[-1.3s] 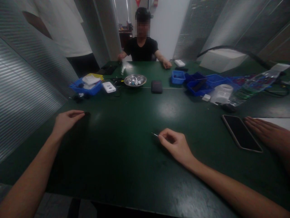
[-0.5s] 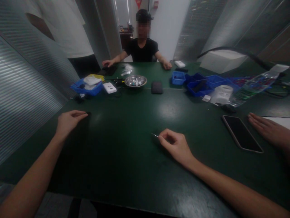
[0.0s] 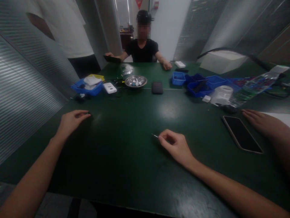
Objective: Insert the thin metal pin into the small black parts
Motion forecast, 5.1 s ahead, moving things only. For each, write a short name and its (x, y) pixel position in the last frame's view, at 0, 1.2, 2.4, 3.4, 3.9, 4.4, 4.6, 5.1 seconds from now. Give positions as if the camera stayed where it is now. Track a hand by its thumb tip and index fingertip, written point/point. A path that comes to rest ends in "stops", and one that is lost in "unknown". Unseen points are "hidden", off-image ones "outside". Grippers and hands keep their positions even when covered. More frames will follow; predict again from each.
thin metal pin tool: (156, 136) (156, 137) (156, 138) (158, 142) stops
small round black part: (88, 113) hidden (89, 113) (150, 140) stops
right hand: (160, 138)/(160, 142) (159, 139)/(159, 142) (159, 140)/(159, 144) (163, 144)/(164, 147) (163, 145)/(163, 148) (160, 144)/(161, 148) (163, 145)/(164, 149) (162, 145)/(163, 149)

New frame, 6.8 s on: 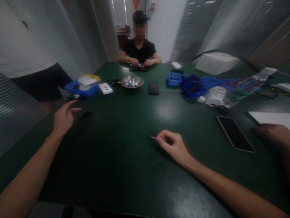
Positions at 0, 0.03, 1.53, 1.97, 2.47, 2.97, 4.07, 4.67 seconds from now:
left hand: (74, 110)/(77, 101) (72, 111)/(75, 100) (77, 115)/(76, 114) (78, 112)/(78, 110) (76, 111)/(78, 109) (80, 113)/(80, 109) unknown

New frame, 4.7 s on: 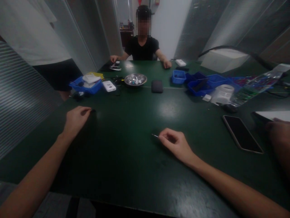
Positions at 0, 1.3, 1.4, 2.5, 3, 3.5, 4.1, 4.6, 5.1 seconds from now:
thin metal pin tool: (157, 136) (154, 143) (154, 143) (150, 144) (151, 144) (153, 140) (161, 131) (159, 131) (158, 132)
small round black part: (92, 111) (146, 141) (145, 141) (145, 141) (145, 141) (146, 141) hidden hidden (84, 111)
left hand: (90, 112)/(90, 109) (146, 144)/(152, 134) (145, 144)/(152, 134) (145, 147)/(153, 134) (144, 146)/(152, 132) (143, 146)/(152, 131) (141, 144)/(149, 142) (87, 112)/(88, 107) (76, 112)/(75, 110)
right hand: (160, 137)/(160, 141) (158, 144)/(160, 148) (158, 144)/(159, 148) (155, 146)/(155, 150) (156, 145)/(156, 150) (156, 142)/(156, 146) (164, 133)/(163, 136) (162, 133)/(162, 137) (161, 134)/(161, 138)

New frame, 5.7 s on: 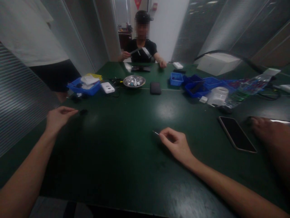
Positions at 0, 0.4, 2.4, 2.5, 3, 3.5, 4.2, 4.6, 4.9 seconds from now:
thin metal pin tool: (157, 133) (156, 133) (156, 136) (155, 136) (155, 136) (155, 135) (155, 134) (150, 140) (150, 141)
small round black part: (83, 112) (83, 112) (84, 113) (84, 113) (84, 111) (83, 112) (98, 112) (144, 140) (142, 140)
left hand: (78, 112)/(73, 111) (79, 112)/(76, 109) (84, 111)/(80, 110) (84, 111)/(80, 110) (86, 112)/(83, 110) (84, 114)/(83, 111) (98, 116)/(97, 111) (143, 144)/(147, 141) (142, 144)/(145, 140)
right hand: (161, 136)/(160, 139) (160, 135)/(160, 139) (159, 139)/(159, 142) (159, 139)/(159, 142) (158, 138)/(158, 141) (158, 138)/(158, 141) (158, 135)/(158, 139) (154, 142)/(154, 146) (153, 143)/(153, 146)

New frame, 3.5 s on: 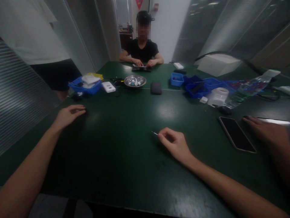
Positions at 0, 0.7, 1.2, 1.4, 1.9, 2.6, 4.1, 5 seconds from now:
thin metal pin tool: (156, 134) (156, 133) (151, 139) (151, 139) (146, 139) (149, 140) (149, 141) (150, 142)
small round black part: (85, 110) (99, 110) (145, 139) (143, 138) (142, 139) (142, 140) (92, 111) (92, 111)
left hand: (86, 112)/(84, 109) (99, 114)/(98, 110) (144, 142)/(148, 140) (143, 142)/(146, 139) (144, 142)/(146, 140) (142, 143)/(145, 140) (87, 114)/(85, 112) (88, 110)/(86, 106)
right hand: (160, 136)/(159, 139) (159, 134)/(159, 138) (155, 140)/(155, 144) (154, 141)/(154, 144) (149, 140)/(149, 143) (152, 142)/(152, 145) stops

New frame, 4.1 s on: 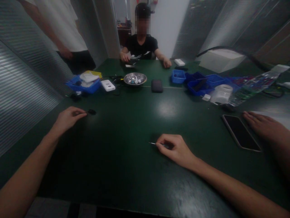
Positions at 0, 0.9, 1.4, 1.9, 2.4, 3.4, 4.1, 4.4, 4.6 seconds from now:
small round black part: (92, 112) (92, 112) (92, 112) (92, 112) (92, 112) hidden (95, 113) (100, 114) (121, 123)
left hand: (87, 115)/(85, 112) (87, 111)/(86, 106) (89, 111)/(90, 106) (89, 110)/(90, 106) (91, 112)/(91, 109) unknown

